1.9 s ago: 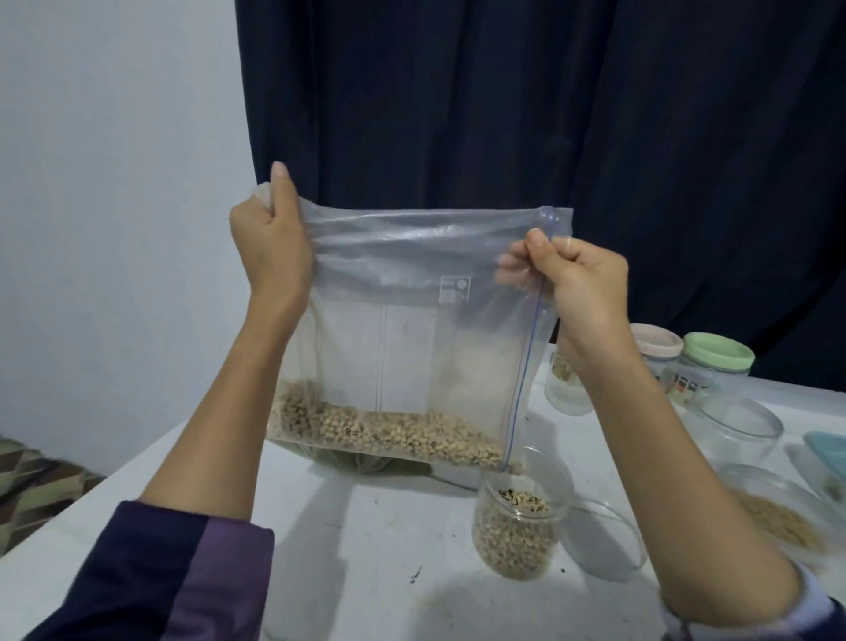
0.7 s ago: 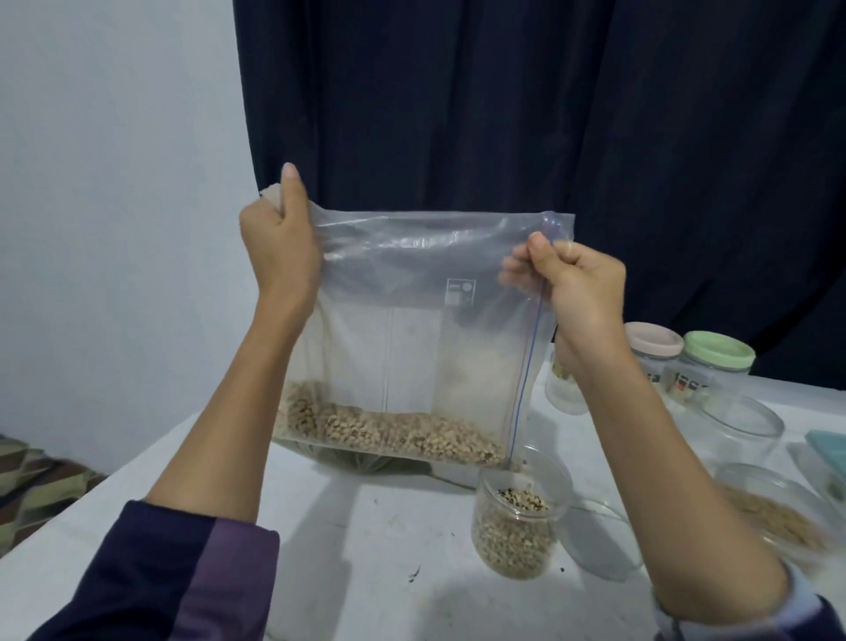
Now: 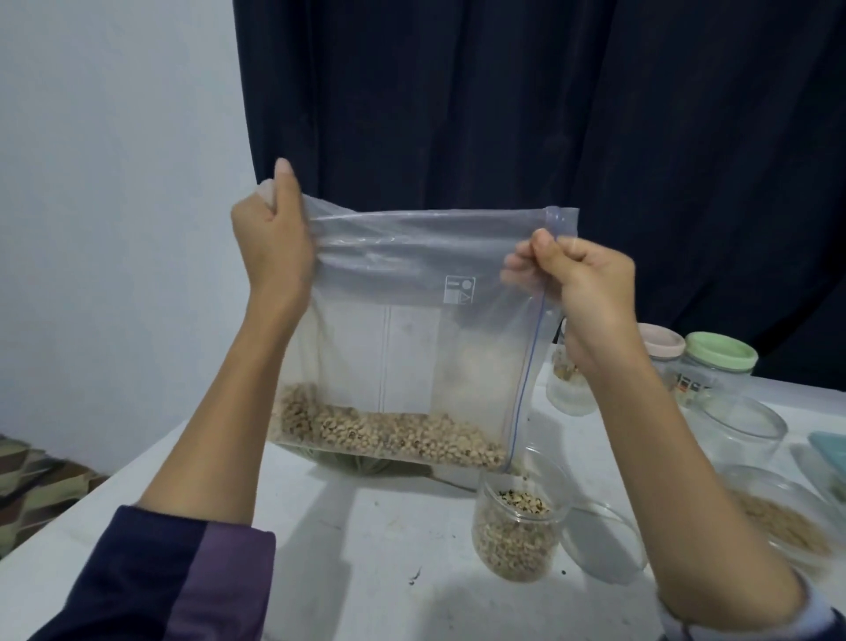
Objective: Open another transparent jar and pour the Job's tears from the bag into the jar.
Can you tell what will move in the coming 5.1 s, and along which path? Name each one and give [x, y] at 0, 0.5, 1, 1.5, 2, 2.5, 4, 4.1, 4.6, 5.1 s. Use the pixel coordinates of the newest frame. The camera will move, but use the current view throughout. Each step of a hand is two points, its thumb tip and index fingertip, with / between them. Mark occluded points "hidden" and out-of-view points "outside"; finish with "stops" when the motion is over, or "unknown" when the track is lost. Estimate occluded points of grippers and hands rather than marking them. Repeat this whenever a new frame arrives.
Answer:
clear zip-top plastic bag: [415, 330] [411, 347] [411, 336] [416, 335] [415, 341] [419, 347] [423, 345] [419, 340] [426, 341] [428, 340]
left hand: [281, 163]/[279, 220] [313, 171]/[312, 228] [290, 159]/[288, 217] [292, 155]/[290, 213] [298, 160]/[296, 218] [308, 164]/[308, 224] [318, 158]/[315, 219] [304, 158]/[299, 219] [315, 163]/[308, 220] [319, 166]/[312, 222]
right hand: [536, 235]/[521, 250] [498, 247]/[483, 262] [521, 239]/[505, 251] [535, 242]/[520, 256] [519, 246]/[504, 259] [526, 251]/[511, 264] [535, 254]/[520, 266] [540, 252]/[525, 264] stops

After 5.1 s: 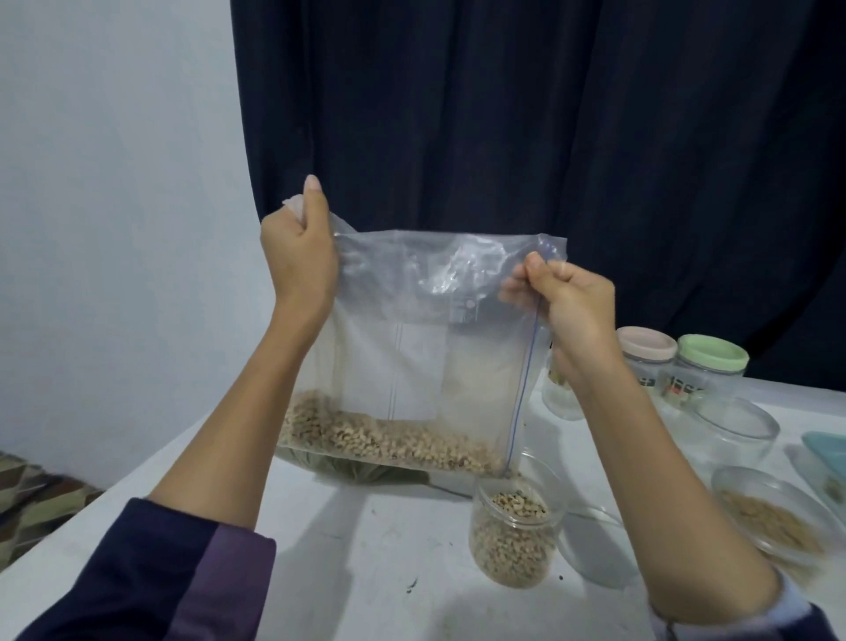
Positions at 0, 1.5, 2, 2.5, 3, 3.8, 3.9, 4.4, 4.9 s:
clear zip-top plastic bag: [419, 348] [418, 356] [432, 355] [434, 360] [440, 355] [442, 343] stops
left hand: [310, 179]/[303, 234] [314, 189]/[304, 243] [316, 187]/[312, 244] [323, 187]/[315, 241] [336, 175]/[328, 231] [339, 178]/[334, 235] [338, 178]/[335, 235] [342, 174]/[336, 231] [353, 167]/[349, 225]
right hand: [529, 258]/[515, 272] [532, 264]/[517, 275] [549, 264]/[536, 277] [550, 270]/[536, 285] [557, 269]/[544, 282] [549, 260]/[537, 273] [546, 260]/[535, 274] [550, 265]/[539, 280] [555, 266]/[542, 279]

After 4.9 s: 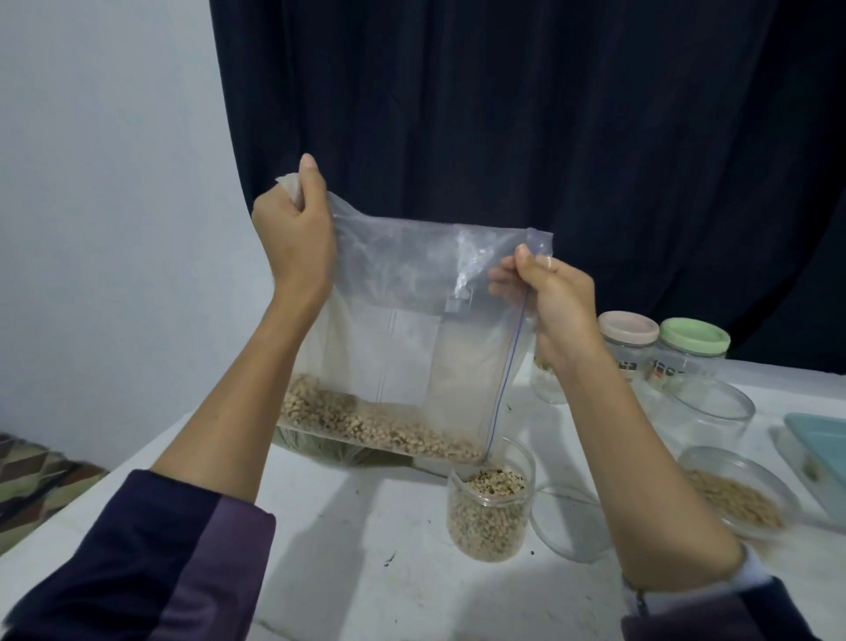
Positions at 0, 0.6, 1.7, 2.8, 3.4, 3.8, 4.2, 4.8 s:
clear zip-top plastic bag: [407, 330] [409, 331] [410, 319] [407, 311] [418, 321] [424, 326] [414, 324] [406, 320]
left hand: [309, 162]/[303, 219] [310, 168]/[305, 223] [317, 138]/[308, 195] [309, 131]/[300, 191] [332, 148]/[322, 205] [343, 149]/[336, 206] [334, 145]/[320, 201] [311, 147]/[298, 204]

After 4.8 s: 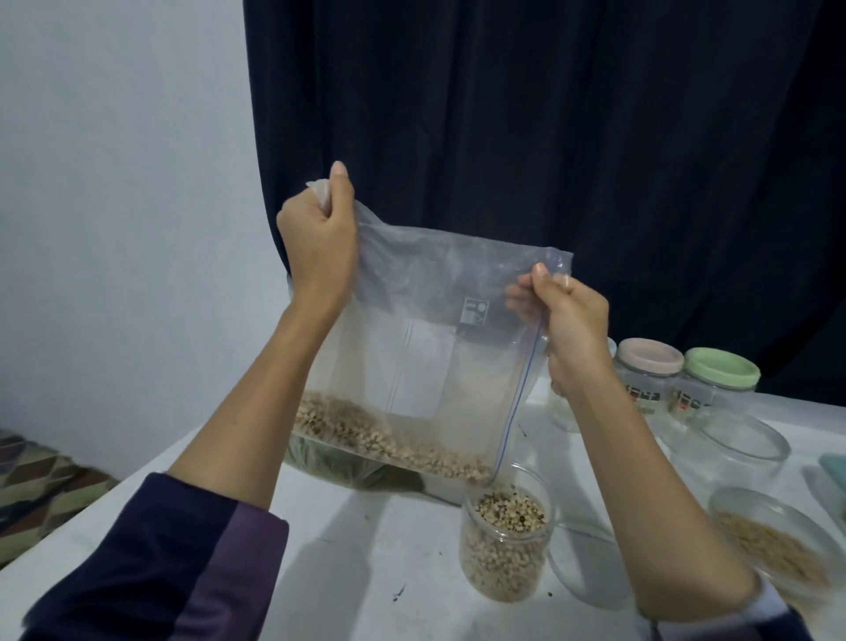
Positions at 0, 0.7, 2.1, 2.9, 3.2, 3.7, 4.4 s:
clear zip-top plastic bag: [427, 344] [437, 356] [432, 377] [435, 363] [431, 360] [439, 350] [436, 353]
left hand: [340, 168]/[325, 224] [353, 179]/[346, 234] [338, 288]/[349, 306] [346, 240]/[340, 284] [342, 230]/[335, 275] [345, 228]/[343, 274] [353, 215]/[349, 262]
right hand: [535, 268]/[521, 279] [547, 279]/[533, 294] [556, 300]/[543, 312] [561, 289]/[543, 301] [555, 286]/[537, 298] [560, 279]/[542, 290] [564, 282]/[544, 294]

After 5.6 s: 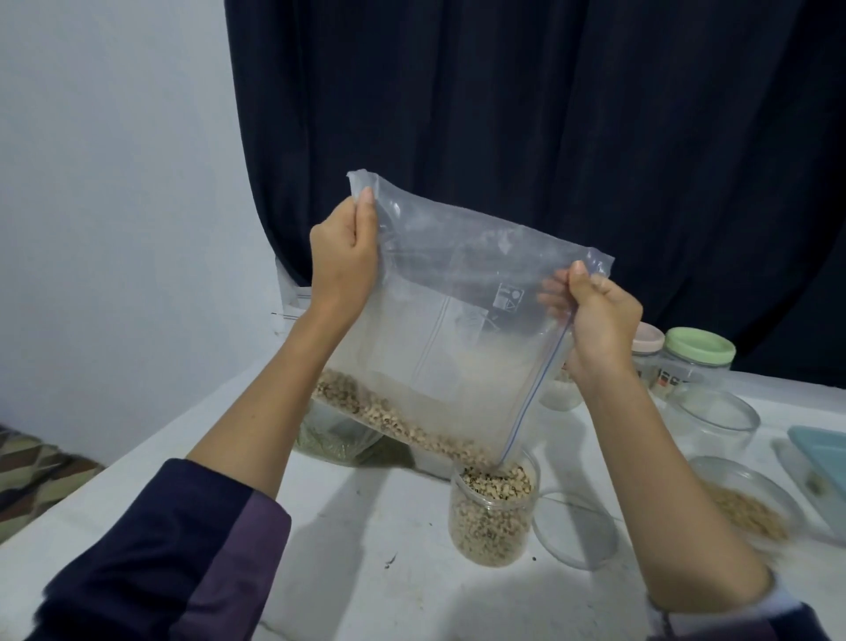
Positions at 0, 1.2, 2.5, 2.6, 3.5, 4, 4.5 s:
clear zip-top plastic bag: [447, 328] [449, 334] [439, 326] [435, 333] [442, 320] [449, 312] [458, 313]
left hand: [365, 192]/[360, 239] [378, 188]/[363, 233] [358, 179]/[350, 226] [361, 182]/[350, 229] [371, 172]/[361, 219] [367, 182]/[363, 225] [374, 177]/[367, 222]

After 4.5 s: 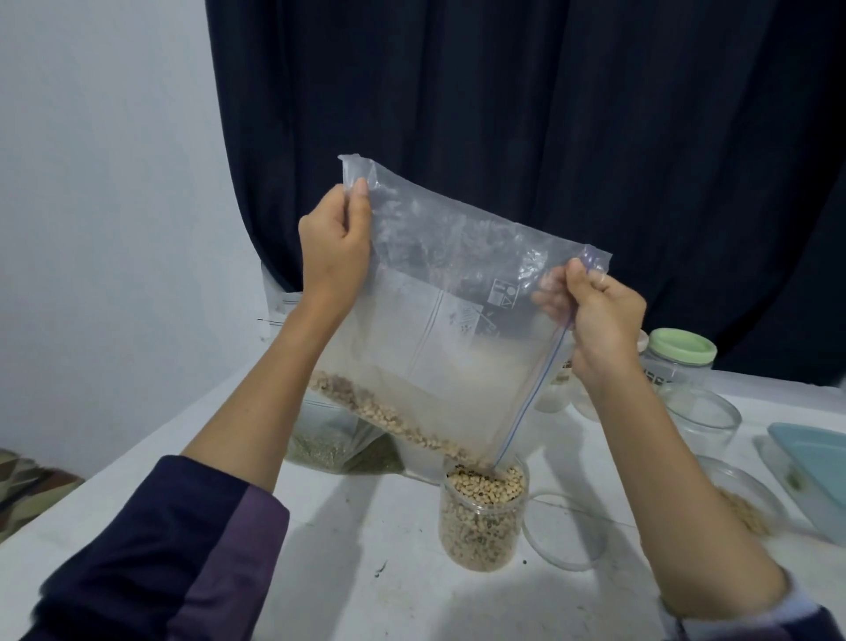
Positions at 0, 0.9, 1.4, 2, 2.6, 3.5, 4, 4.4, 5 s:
clear zip-top plastic bag: [444, 317] [440, 326] [432, 313] [431, 313] [435, 323] [431, 315] [425, 312] [428, 321] [428, 311]
left hand: [358, 181]/[352, 227] [360, 177]/[353, 223] [363, 165]/[353, 210] [362, 166]/[351, 210] [378, 176]/[368, 222] [375, 169]/[362, 211] [366, 168]/[350, 206] [381, 171]/[365, 213] [373, 156]/[359, 204]
right hand: [571, 260]/[552, 273] [565, 267]/[549, 277] [557, 268]/[542, 277] [556, 265]/[542, 275] [560, 273]/[544, 281] stops

